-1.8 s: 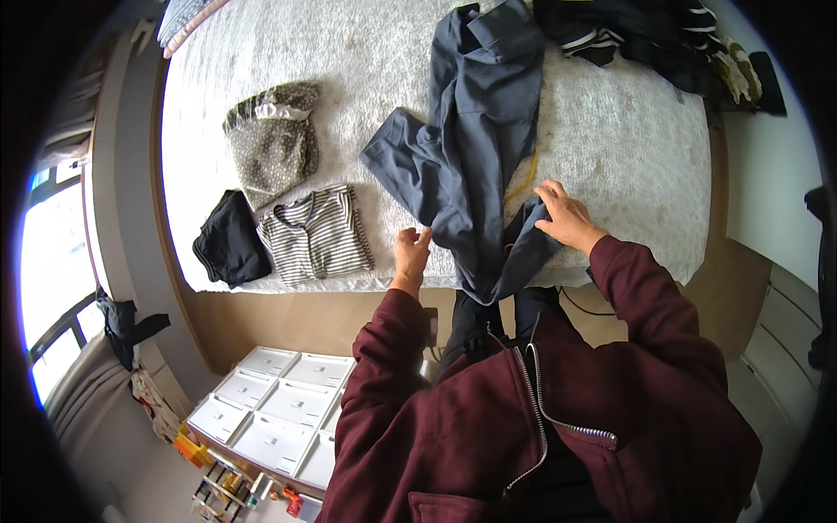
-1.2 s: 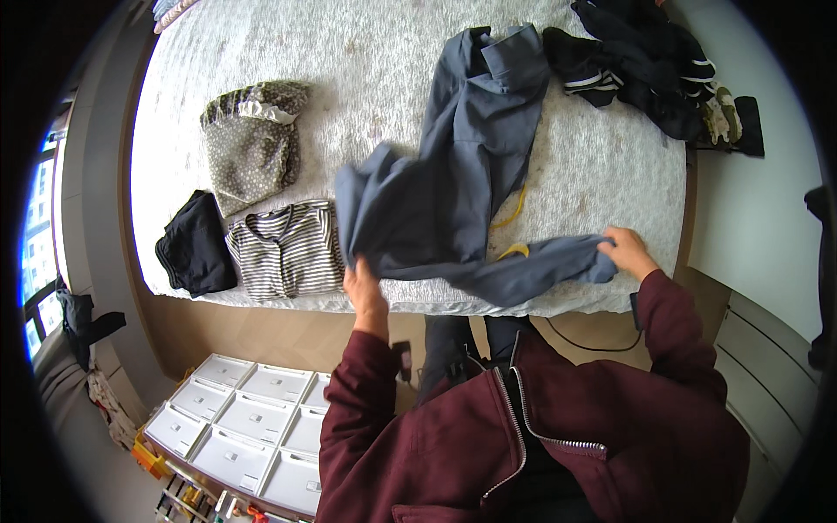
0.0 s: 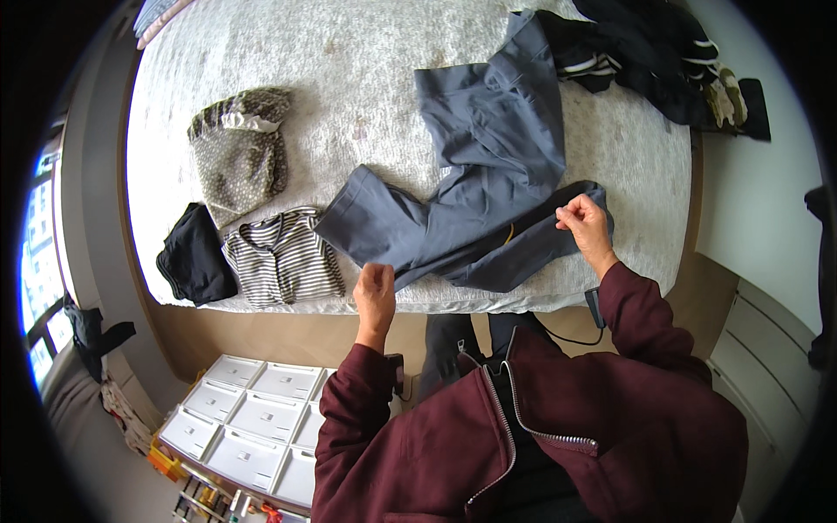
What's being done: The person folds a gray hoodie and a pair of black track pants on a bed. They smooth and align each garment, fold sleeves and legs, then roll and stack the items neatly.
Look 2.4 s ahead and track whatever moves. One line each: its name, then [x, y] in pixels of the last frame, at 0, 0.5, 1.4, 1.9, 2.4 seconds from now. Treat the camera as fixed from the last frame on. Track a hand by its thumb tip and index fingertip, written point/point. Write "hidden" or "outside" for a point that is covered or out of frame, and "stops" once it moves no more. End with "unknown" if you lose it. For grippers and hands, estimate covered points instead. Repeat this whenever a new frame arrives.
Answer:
gray printed T-shirt: [481, 190] [478, 185] [467, 238] [491, 269] [615, 324]
left hand: [388, 268]/[385, 276] [433, 243]/[416, 228] [398, 245]/[388, 249] [417, 268]/[400, 266] [521, 345]/[508, 343]
right hand: [558, 208]/[566, 212] [558, 244]/[561, 223] [638, 278]/[633, 271] [672, 360]/[676, 354] [742, 372]/[747, 357]

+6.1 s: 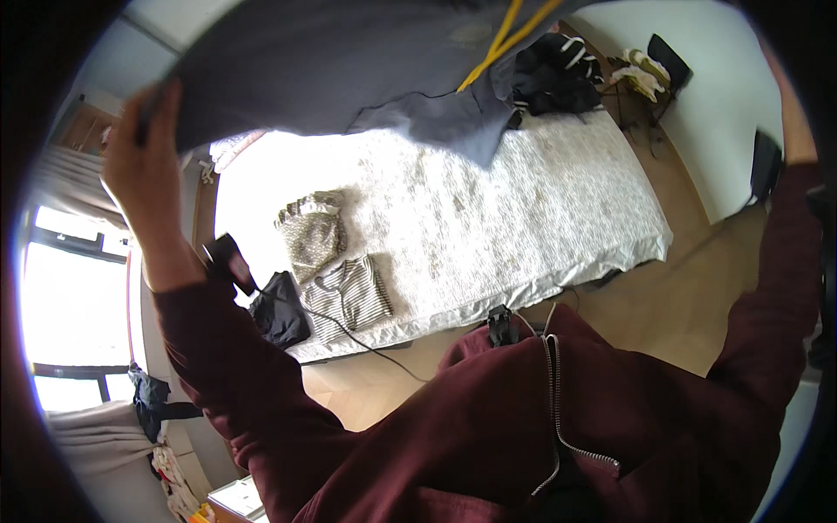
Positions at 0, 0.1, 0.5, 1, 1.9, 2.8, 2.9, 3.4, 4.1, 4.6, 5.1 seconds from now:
gray printed T-shirt: [366, 65] [429, 64] [460, 208] [462, 226] [457, 210] [468, 228] [468, 228] [475, 231] [471, 226] [472, 230] [480, 236]
black track pants with white stripes: [530, 92] [530, 92] [530, 92] [530, 92] [530, 92] [530, 92] [530, 92] [537, 98] [612, 140] stops
left hand: [178, 106]/[173, 95] [237, 168]/[231, 153] [438, 303]/[440, 301] [440, 328]/[445, 327] [440, 341]/[443, 341] [438, 352]/[441, 349] [440, 355]/[439, 355] [440, 361]/[438, 367] [433, 336]/[415, 328] [435, 344]/[431, 341] [424, 327]/[422, 320]

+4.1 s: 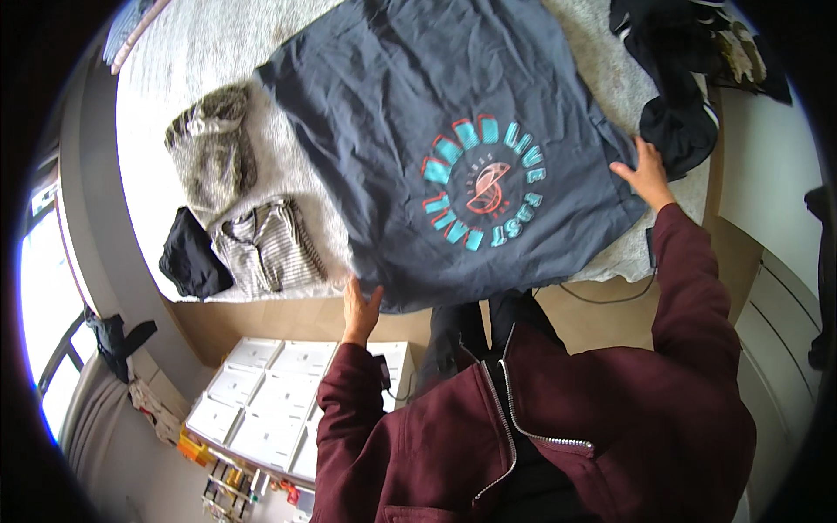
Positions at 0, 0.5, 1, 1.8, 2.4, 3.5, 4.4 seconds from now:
gray printed T-shirt: [451, 150] [452, 159] [460, 154] [449, 157] [433, 141] [431, 86] [421, 80]
left hand: [378, 290]/[356, 275] [380, 310]/[376, 300] [368, 300]/[365, 287] [320, 275]/[313, 263] [289, 116]/[283, 112] [262, 81]/[271, 86] [260, 83]/[269, 95]
right hand: [617, 165]/[636, 140] [647, 183]/[652, 160] [644, 196]/[647, 182] [550, 251]/[531, 220] [451, 268]/[428, 235] outside outside

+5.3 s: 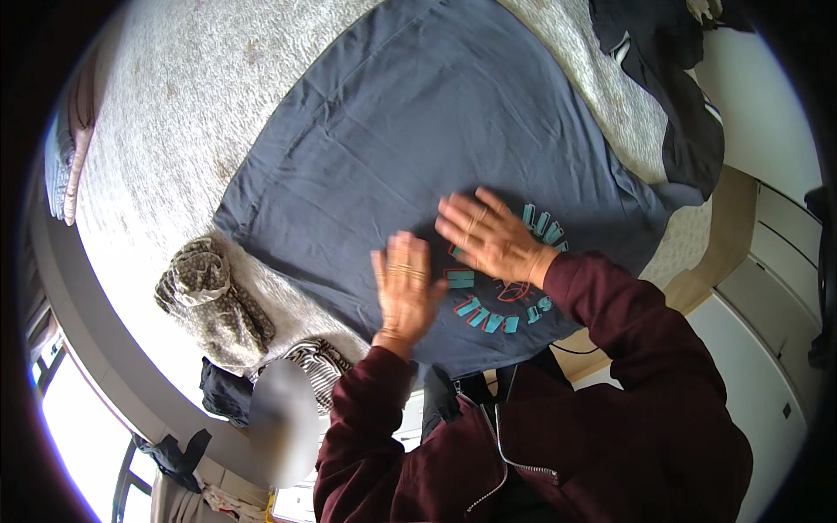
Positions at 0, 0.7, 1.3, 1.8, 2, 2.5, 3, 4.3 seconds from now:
gray printed T-shirt: [438, 177] [470, 220] [454, 253] [452, 269] [453, 273] [438, 332] [448, 244] [503, 220]
left hand: [422, 277]/[400, 238] [479, 339]/[470, 306] [352, 381]/[329, 377] [360, 387]/[350, 380] [370, 388]/[359, 383] [411, 413]/[408, 389] [249, 243]/[252, 230] [423, 275]/[423, 271]
right hand: [470, 237]/[454, 207] [538, 283]/[530, 263] [602, 257]/[608, 236] [579, 274]/[582, 256] [468, 359]/[444, 355] [433, 421]/[426, 394] [475, 385]/[472, 384] [527, 342]/[525, 334]

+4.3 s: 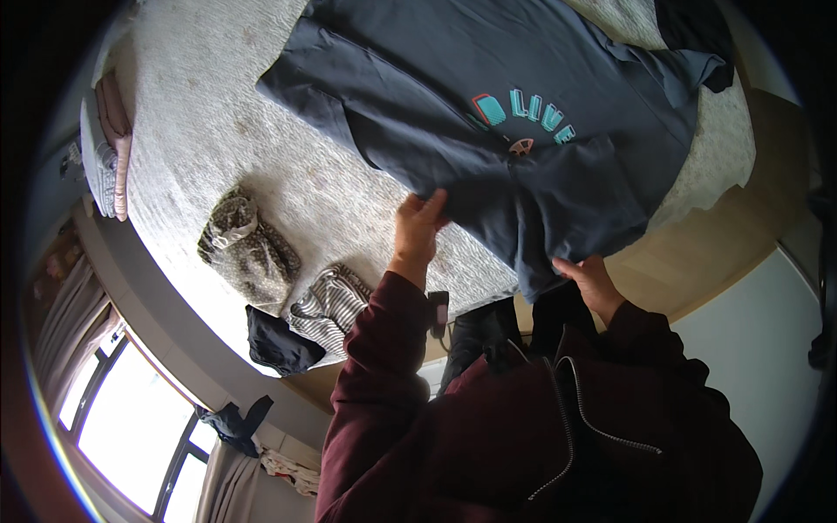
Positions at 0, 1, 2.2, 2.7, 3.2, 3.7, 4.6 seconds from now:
gray printed T-shirt: [497, 118] [502, 113] [500, 114] [498, 104] [518, 95] [475, 98] [464, 80]
left hand: [431, 190]/[434, 188] [480, 135]/[477, 118] [556, 285]/[547, 286] [513, 129]/[507, 106] [506, 100]/[494, 82] [448, 177]/[437, 181] [378, 83]/[362, 49]
right hand: [559, 262]/[559, 255] [650, 198]/[655, 191] [552, 256]/[556, 245] [540, 268]/[548, 262] [545, 278]/[562, 275] [504, 243]/[510, 233] [481, 203]/[459, 165]

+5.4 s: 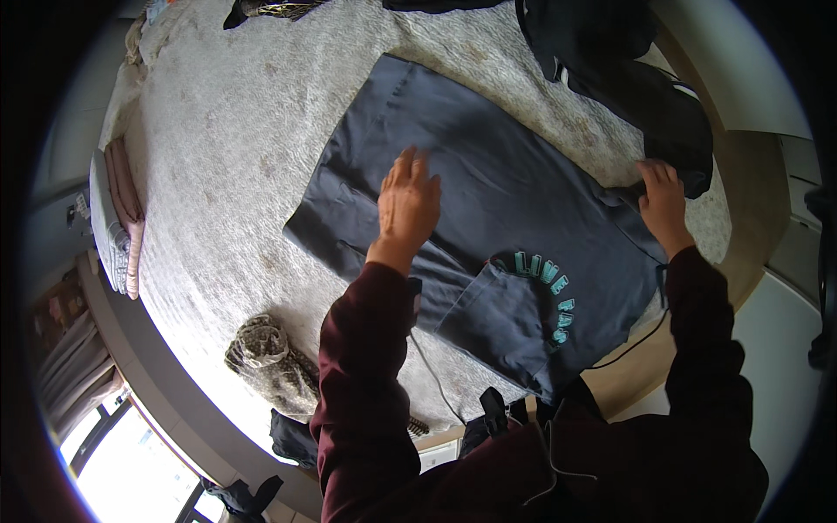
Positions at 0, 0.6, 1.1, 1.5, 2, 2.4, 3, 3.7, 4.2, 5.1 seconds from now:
gray printed T-shirt: [484, 216] [493, 221] [470, 246] [453, 269] [442, 275] [454, 278] [471, 289] [478, 318] [464, 283] [468, 292]
left hand: [434, 178]/[423, 152] [486, 123]/[486, 102] [425, 135]/[408, 125] [363, 210]/[334, 193] [351, 224]/[331, 200] [358, 258]/[335, 241] [491, 399]/[486, 381] [464, 445]/[456, 417] [398, 345]/[385, 322] [436, 329]/[434, 325]
right hand: [644, 191]/[640, 165] [596, 324]/[607, 318] [609, 371]/[606, 357] [556, 396]/[546, 380] [524, 408]/[512, 389] [519, 401]/[512, 389] [598, 350]/[588, 336] [603, 354]/[597, 347] [609, 330]/[614, 328] [595, 336]/[602, 331]

